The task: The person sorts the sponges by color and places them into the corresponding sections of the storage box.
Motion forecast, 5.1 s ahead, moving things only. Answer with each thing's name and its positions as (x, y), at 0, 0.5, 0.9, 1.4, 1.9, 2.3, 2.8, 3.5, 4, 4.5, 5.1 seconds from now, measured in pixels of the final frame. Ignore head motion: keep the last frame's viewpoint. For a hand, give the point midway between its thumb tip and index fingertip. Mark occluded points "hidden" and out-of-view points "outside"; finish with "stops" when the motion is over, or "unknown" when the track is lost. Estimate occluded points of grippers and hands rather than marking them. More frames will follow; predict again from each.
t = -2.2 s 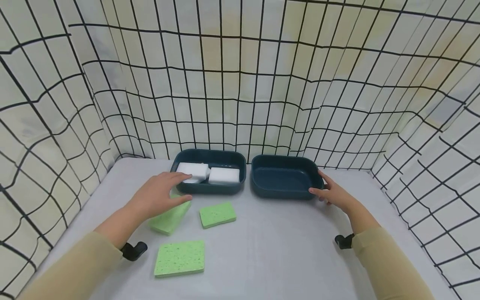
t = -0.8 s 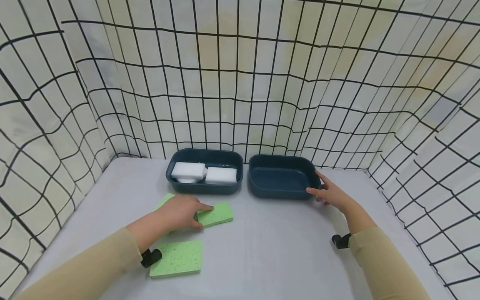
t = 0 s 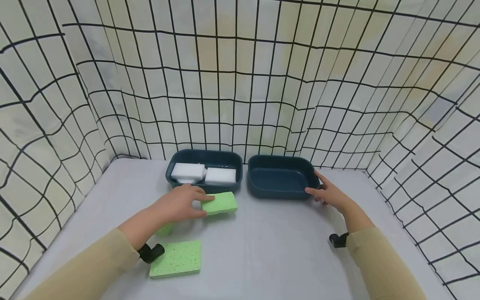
small green sponge: (219, 203) (233, 190) (246, 180) (267, 173) (275, 182) stops
left hand: (202, 207) (215, 193) (228, 183) (251, 173) (261, 178) (262, 178) (264, 178) (263, 170) (242, 174) (202, 185) (165, 200)

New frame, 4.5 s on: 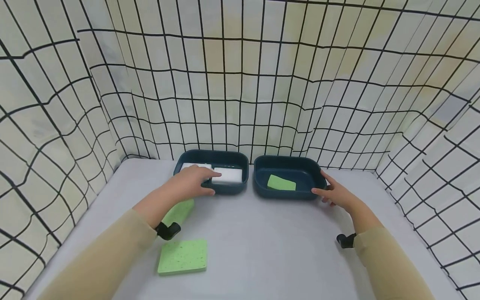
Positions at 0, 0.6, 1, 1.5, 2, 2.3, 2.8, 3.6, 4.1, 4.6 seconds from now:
thick green sponge: (179, 213) (179, 213) (175, 213) (176, 212) (175, 213) (175, 213) (178, 209) (211, 193) (252, 176) (282, 172)
left hand: (208, 184) (173, 199) (167, 213) (167, 217) (165, 219) (164, 220) (165, 215) (196, 197) (237, 180) (268, 173)

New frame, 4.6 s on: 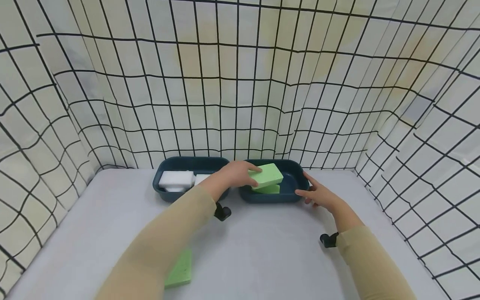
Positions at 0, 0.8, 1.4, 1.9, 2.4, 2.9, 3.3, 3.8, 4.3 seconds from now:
thick green sponge: (265, 176) (278, 177) stops
speckled green sponge: (179, 270) (179, 270) (179, 270) (179, 270) (179, 270) (179, 270) (179, 270) (179, 270) (156, 278)
left hand: (251, 177) (265, 177) (272, 176) (267, 174) (256, 180) (227, 193) (193, 208) (164, 236) (145, 268)

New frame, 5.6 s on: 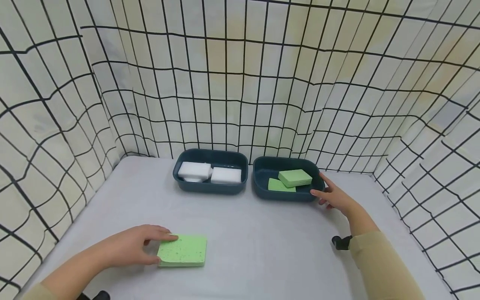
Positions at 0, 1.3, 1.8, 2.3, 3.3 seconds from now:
speckled green sponge: (182, 251) (251, 183) (262, 170) (269, 172) (274, 175)
left hand: (163, 250) (229, 183) (243, 170) (250, 171) (256, 174)

